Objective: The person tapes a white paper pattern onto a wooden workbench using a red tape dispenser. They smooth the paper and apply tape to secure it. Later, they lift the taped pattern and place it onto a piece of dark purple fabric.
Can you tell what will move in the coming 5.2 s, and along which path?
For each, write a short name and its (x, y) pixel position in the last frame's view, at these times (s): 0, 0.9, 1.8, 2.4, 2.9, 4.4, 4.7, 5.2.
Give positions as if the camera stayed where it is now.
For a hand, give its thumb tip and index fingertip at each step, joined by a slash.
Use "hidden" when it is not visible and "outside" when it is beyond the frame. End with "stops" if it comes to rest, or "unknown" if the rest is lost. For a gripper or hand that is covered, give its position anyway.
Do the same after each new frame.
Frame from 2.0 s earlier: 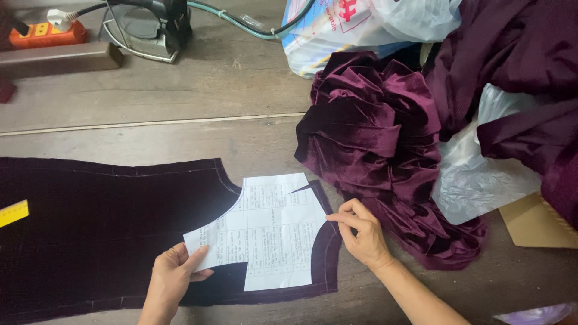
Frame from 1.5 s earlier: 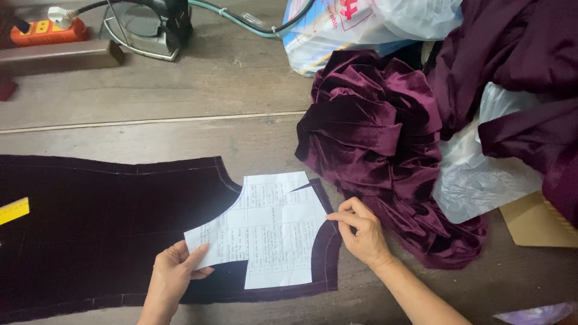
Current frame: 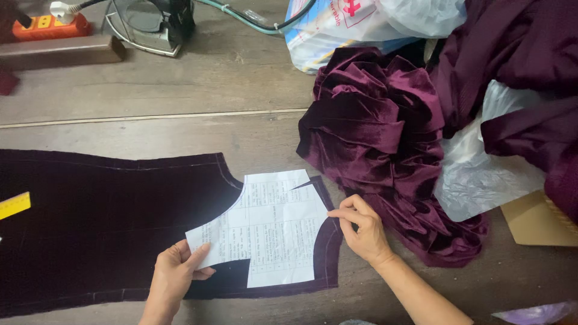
left hand: (207, 245)/(212, 242) (207, 245)/(213, 242) (206, 243)/(208, 245) (208, 250)/(198, 242) stops
right hand: (342, 214)/(328, 214) (346, 211)/(331, 209) (341, 215)/(326, 217) (341, 215)/(326, 217) (347, 232)/(330, 226) (340, 229)/(323, 215) stops

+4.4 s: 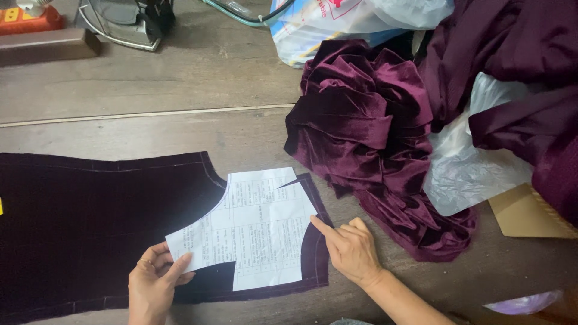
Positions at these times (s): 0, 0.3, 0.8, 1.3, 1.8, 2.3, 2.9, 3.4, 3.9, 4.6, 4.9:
left hand: (188, 255)/(179, 246) (190, 255)/(180, 246) (190, 255)/(181, 246) (191, 255)/(184, 247) (192, 255)/(184, 247) (193, 254)/(185, 246) (193, 254)/(184, 247) (188, 252)/(172, 243) (286, 276)/(289, 269) (294, 276)/(291, 255) (293, 276)/(293, 251)

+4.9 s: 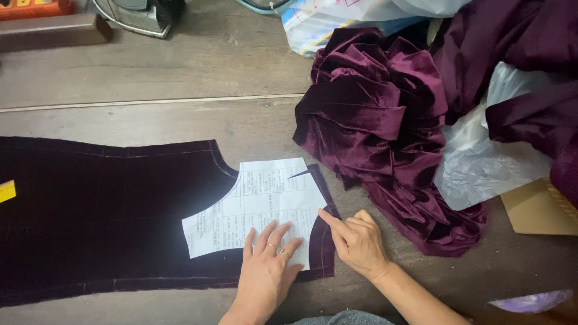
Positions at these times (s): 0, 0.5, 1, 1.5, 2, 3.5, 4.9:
left hand: (298, 265)/(299, 241) (294, 259)/(298, 243) (298, 265)/(297, 243) (298, 266)/(297, 242) (299, 266)/(300, 236) (193, 236)/(177, 238) (195, 234)/(185, 244)
right hand: (336, 223)/(319, 210) (337, 223)/(320, 211) (336, 223)/(320, 211) (340, 216)/(333, 199) (342, 215)/(332, 204) (324, 233)/(310, 225) (324, 232)/(310, 225)

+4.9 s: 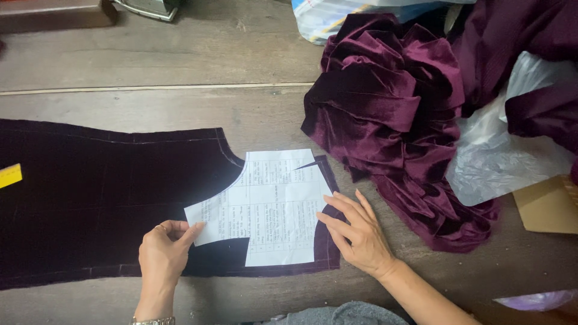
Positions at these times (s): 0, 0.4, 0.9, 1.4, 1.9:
left hand: (201, 224)/(190, 233) (200, 223)/(190, 234) (201, 224)/(190, 234) (199, 224)/(179, 223) (302, 259)/(301, 228)
right hand: (331, 225)/(317, 218) (338, 220)/(325, 212) (336, 218)/(323, 206) stops

